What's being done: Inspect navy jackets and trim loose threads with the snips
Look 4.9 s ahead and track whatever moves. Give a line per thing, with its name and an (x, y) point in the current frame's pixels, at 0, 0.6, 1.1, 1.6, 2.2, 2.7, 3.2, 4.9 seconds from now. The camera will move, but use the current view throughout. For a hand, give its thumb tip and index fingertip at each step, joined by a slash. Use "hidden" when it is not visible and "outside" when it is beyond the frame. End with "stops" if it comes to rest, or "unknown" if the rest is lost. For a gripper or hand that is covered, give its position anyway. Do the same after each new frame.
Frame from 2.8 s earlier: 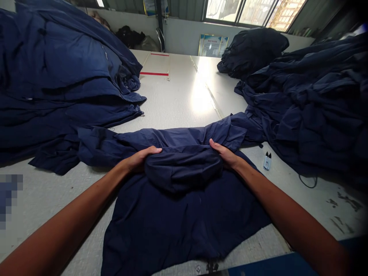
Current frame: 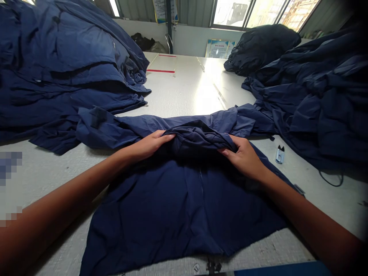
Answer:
navy hooded jacket: (187, 176) (188, 175) (189, 177) (187, 178) (187, 180) (187, 180) (187, 181) (175, 171)
left hand: (178, 136)/(176, 142) (179, 131)/(175, 139) (180, 128)/(183, 140) (173, 123)/(183, 131) (186, 139)/(183, 120) (176, 132)/(176, 131) (171, 138)/(175, 133) (141, 107)/(147, 108)
right hand: (217, 148)/(217, 150) (224, 139)/(222, 142) (223, 135)/(216, 140) (218, 156)/(214, 134) (227, 135)/(218, 136) (228, 137)/(219, 136) (229, 141)/(221, 136) unknown

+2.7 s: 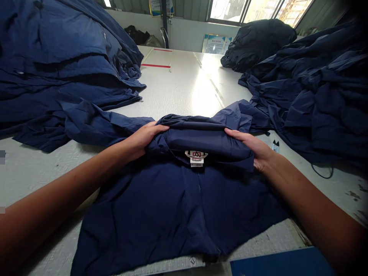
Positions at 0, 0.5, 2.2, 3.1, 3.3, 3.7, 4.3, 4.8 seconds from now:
navy hooded jacket: (183, 176) (182, 177) (167, 164) (180, 159) (180, 156) stops
left hand: (170, 128)/(171, 126) (166, 133)/(170, 129) (133, 100)/(139, 102) (191, 138)/(185, 113) (192, 139)/(184, 113) (192, 139)/(186, 113) (188, 131)/(193, 121) (191, 138)/(193, 122)

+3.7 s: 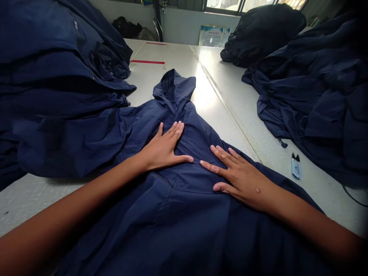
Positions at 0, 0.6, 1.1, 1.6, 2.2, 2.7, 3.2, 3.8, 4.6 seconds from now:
navy hooded jacket: (181, 184) (181, 183) (181, 182) (185, 180) (177, 160) (178, 185) outside outside outside
left hand: (194, 160)/(185, 124) (190, 150)/(194, 135) (194, 160)/(195, 135) (204, 175)/(206, 166) (181, 213)/(194, 182) (180, 216)/(195, 183) outside/(176, 271) outside outside
right hand: (211, 185)/(200, 162) (211, 198)/(199, 182) (210, 194)/(200, 172) (217, 167)/(207, 149) (227, 154)/(209, 143) outside/(172, 266) outside outside outside

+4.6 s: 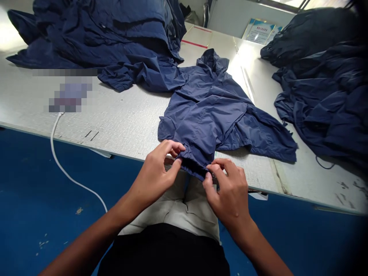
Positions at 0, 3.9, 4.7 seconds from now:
left hand: (183, 159)/(186, 152) (185, 157)/(193, 145) (176, 148)/(191, 140)
right hand: (210, 173)/(205, 170) (225, 164)/(220, 180) (239, 167)/(226, 157)

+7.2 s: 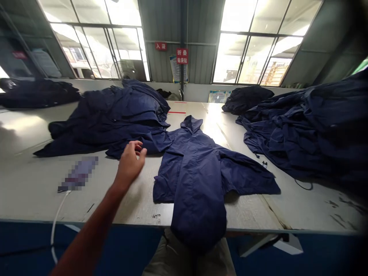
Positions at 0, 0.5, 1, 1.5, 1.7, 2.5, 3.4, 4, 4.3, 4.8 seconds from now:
navy hooded jacket: (197, 165) (196, 165) (201, 165) (202, 170) (201, 170) (200, 175) (198, 168) (200, 167) (200, 164) (197, 164)
left hand: (144, 149)/(141, 144) (121, 135)/(116, 132) outside/(267, 254) (192, 148)/(190, 140) (193, 158)/(188, 143) (183, 166)/(176, 149) (189, 151)/(187, 153) (203, 155)/(201, 147) (203, 153)/(204, 148) (205, 238)/(200, 247)

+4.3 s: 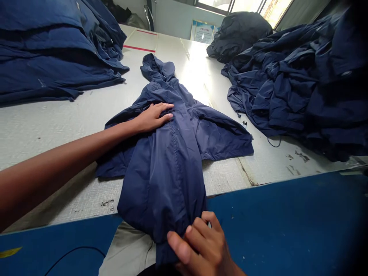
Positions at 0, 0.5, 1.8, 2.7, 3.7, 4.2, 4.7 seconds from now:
navy hooded jacket: (171, 130) (169, 133) (161, 159) (164, 147) (161, 151) (166, 141) (169, 135)
left hand: (174, 116)/(176, 108) (168, 234)/(161, 249) (170, 234)/(177, 231) (154, 205)/(161, 203) (150, 237)/(114, 213) (158, 204)/(159, 206) (158, 175)/(157, 178)
right hand: (181, 248)/(171, 239) (206, 224)/(199, 222) (195, 252)/(184, 242) (198, 209)/(197, 221) (227, 250)/(208, 201) (200, 228)/(189, 193) (253, 126)/(249, 123)

